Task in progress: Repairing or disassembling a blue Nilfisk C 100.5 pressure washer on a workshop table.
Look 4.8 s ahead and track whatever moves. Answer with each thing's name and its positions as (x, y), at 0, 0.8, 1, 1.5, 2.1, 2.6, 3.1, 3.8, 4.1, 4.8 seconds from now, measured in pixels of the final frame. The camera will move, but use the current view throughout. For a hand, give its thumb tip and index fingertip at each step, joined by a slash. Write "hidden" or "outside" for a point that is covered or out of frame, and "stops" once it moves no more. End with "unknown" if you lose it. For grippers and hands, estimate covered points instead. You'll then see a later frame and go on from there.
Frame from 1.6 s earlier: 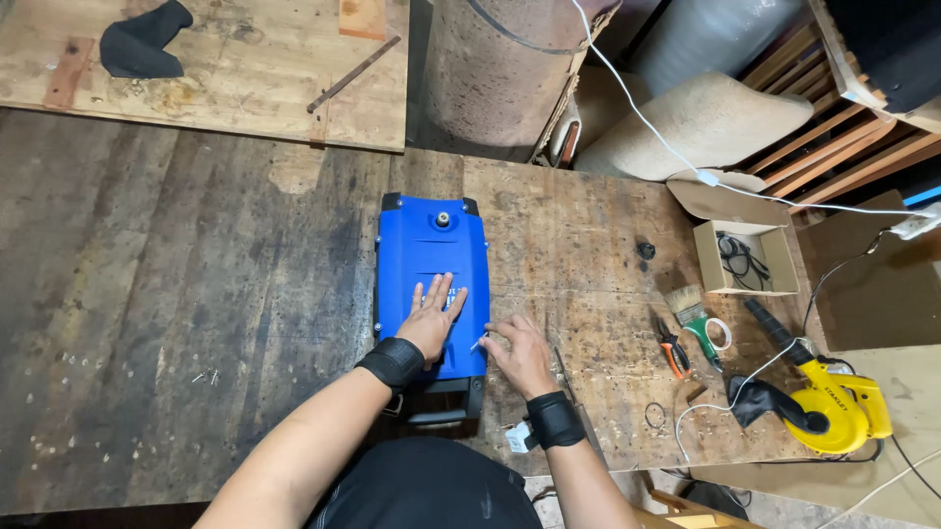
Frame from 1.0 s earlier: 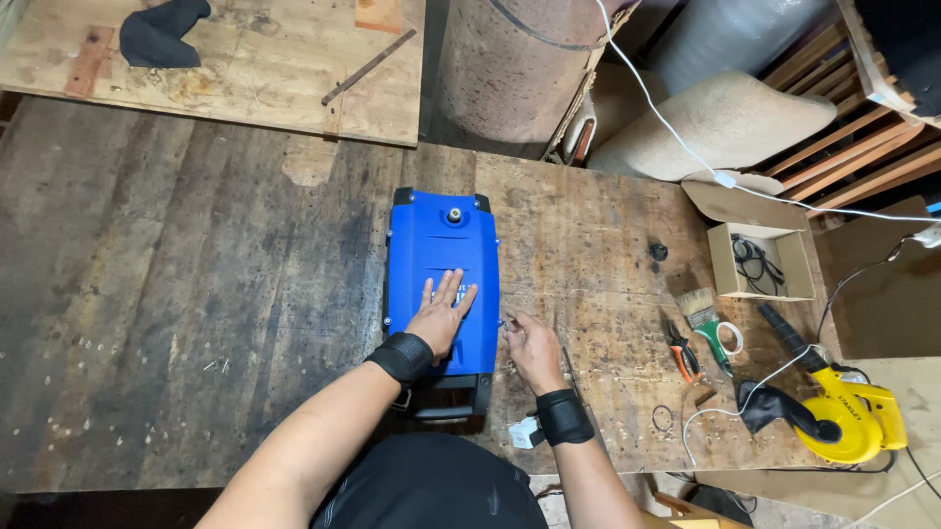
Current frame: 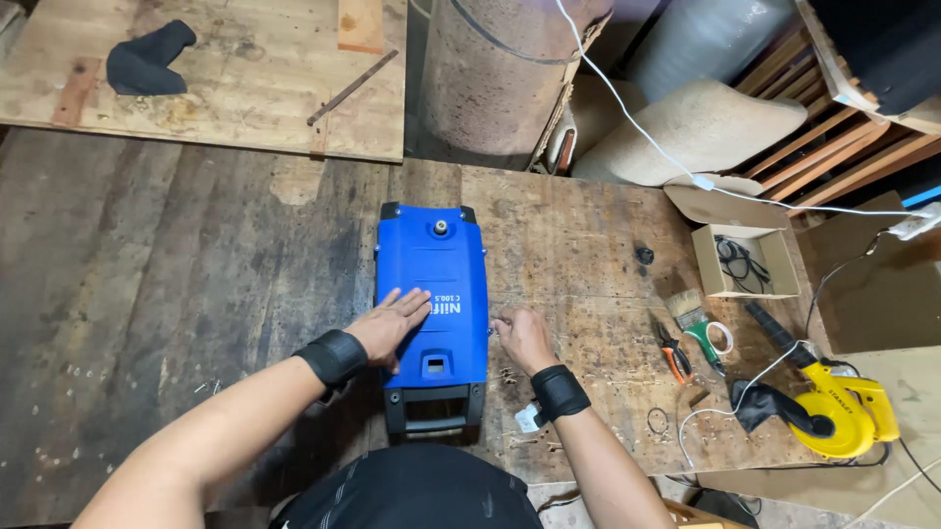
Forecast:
small metal hex key: (494, 325) (488, 307) (474, 317) (498, 323) (503, 323) (503, 321) (499, 324) (500, 320) (494, 321) (491, 318)
left hand: (393, 375)/(432, 303) (390, 365)/(423, 299) (390, 364)/(424, 299) (389, 363)/(423, 299) (391, 363)/(425, 299) (391, 362)/(424, 299) (390, 363)/(424, 300) (408, 331)/(429, 297) stops
right hand: (495, 322)/(494, 315) (493, 320)/(487, 304) (489, 325)/(481, 316) (505, 325)/(502, 320) (507, 321)/(506, 314) (511, 320)/(508, 317) (499, 327)/(502, 323) (515, 317)/(502, 315) (497, 317)/(488, 314) (500, 303)/(491, 312)

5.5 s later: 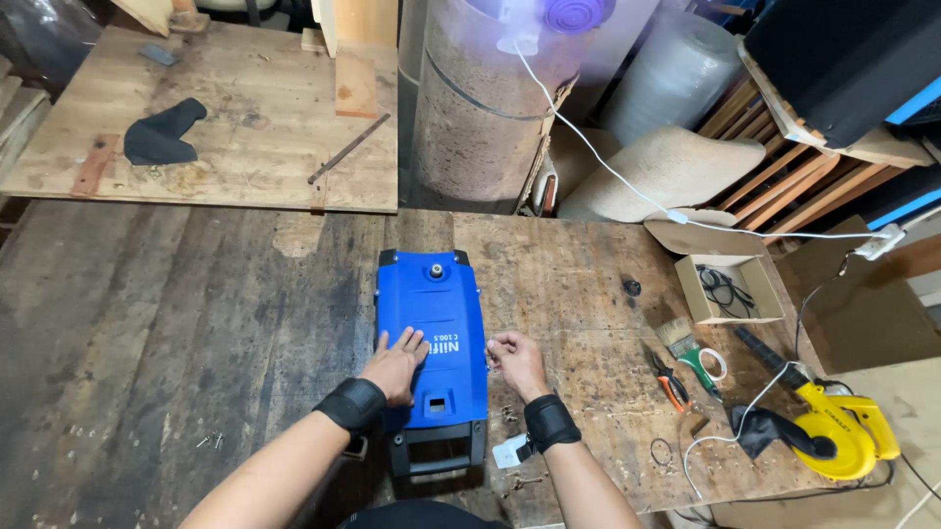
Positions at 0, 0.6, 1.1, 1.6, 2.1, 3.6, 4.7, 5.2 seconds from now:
blue Nilfisk pressure washer: (432, 348) (433, 351) (440, 368) (443, 409) (450, 439) (446, 434) (451, 429) (452, 428)
small metal hex key: (491, 354) (493, 358) (495, 367) (507, 404) (521, 432) (530, 463) (533, 448) (532, 445)
left hand: (404, 387)/(425, 339) (428, 314)/(436, 258) (430, 336)/(438, 281) (433, 373)/(450, 312) (435, 402)/(448, 335) (468, 411)/(437, 334) stops
right hand: (491, 344)/(490, 344) (494, 344)/(489, 345) (495, 364)/(490, 364) (506, 398)/(504, 399) (517, 426)/(513, 425) (529, 471)/(520, 451) (536, 453)/(521, 437) (537, 450)/(522, 436)

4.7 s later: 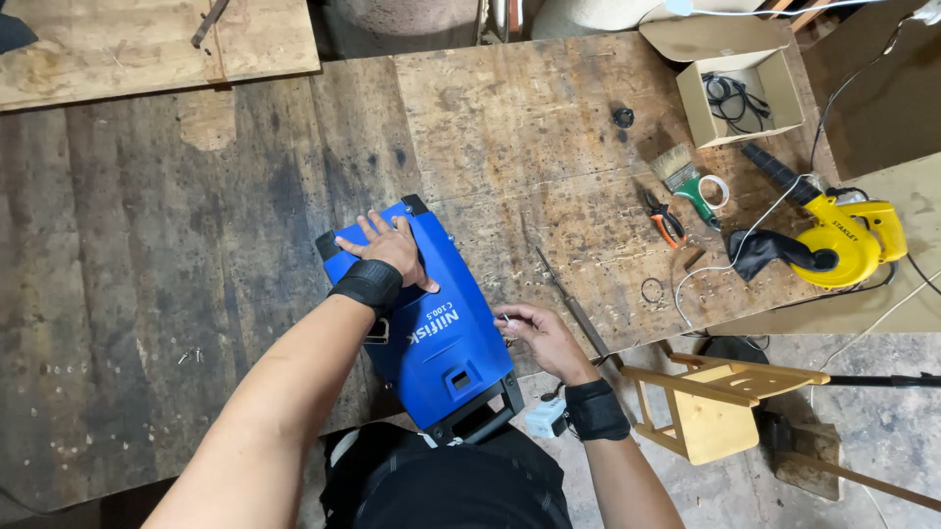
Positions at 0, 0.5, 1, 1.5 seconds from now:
right hand: (507, 325)/(492, 312) (509, 322)/(494, 310) (515, 308)/(496, 307) (517, 292)/(503, 308)

